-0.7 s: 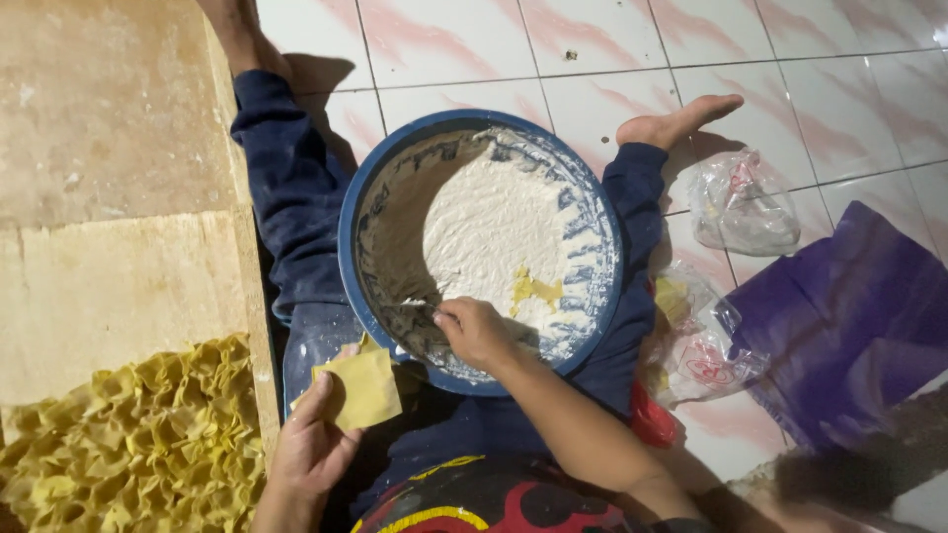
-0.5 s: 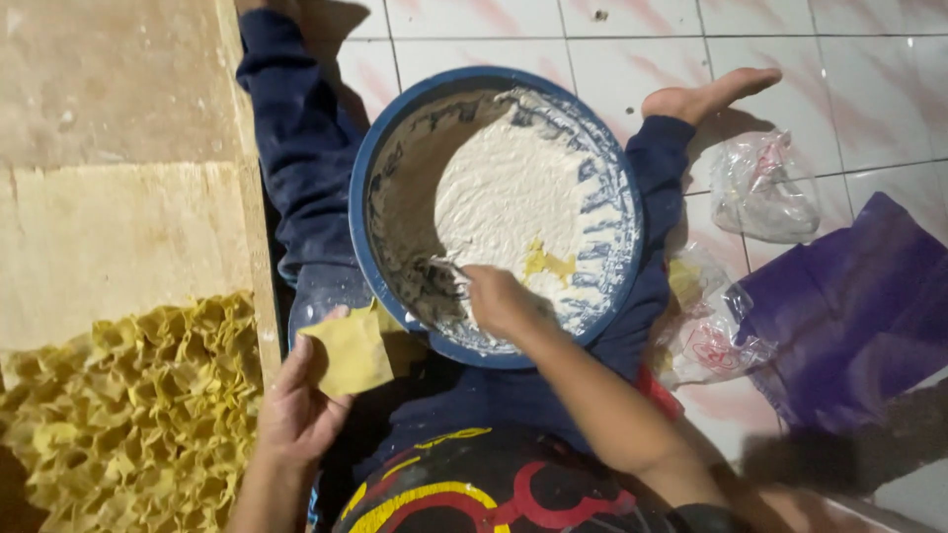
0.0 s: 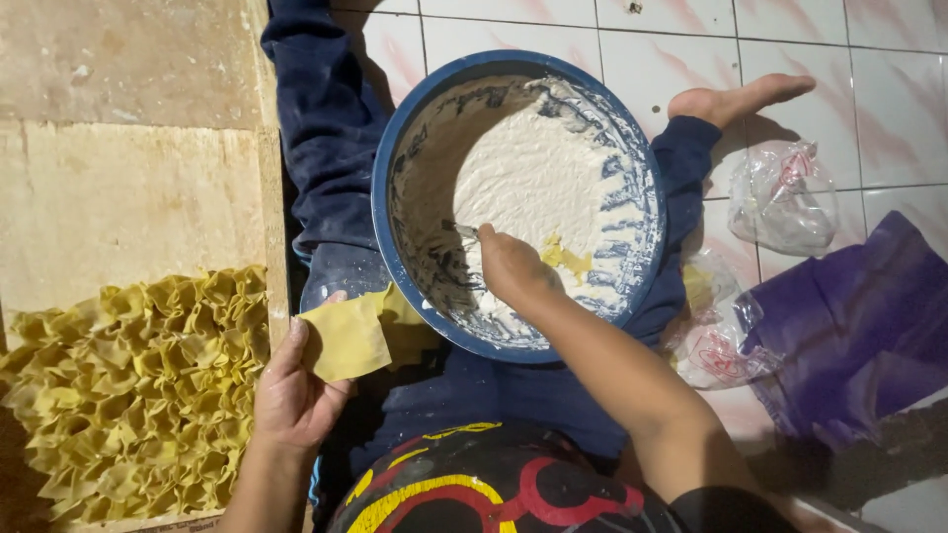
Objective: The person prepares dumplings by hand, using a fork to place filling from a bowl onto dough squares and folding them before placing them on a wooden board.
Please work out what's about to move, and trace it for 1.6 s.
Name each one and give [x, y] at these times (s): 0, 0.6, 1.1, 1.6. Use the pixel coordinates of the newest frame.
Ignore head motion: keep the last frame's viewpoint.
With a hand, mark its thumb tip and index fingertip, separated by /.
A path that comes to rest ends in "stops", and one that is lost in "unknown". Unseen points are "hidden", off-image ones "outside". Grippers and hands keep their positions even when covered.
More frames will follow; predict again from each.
metal fork: [465, 231] [464, 254] [447, 260] [439, 274]
yellow dough square: [347, 338] [345, 337] [351, 293] [410, 270]
left hand: [300, 319]/[337, 302] [298, 321]/[336, 303] [301, 283]/[332, 254] [375, 241]/[397, 237]
right hand: [504, 259]/[489, 252] [489, 272]/[471, 265] [483, 277]/[473, 277] [462, 299]/[455, 285]

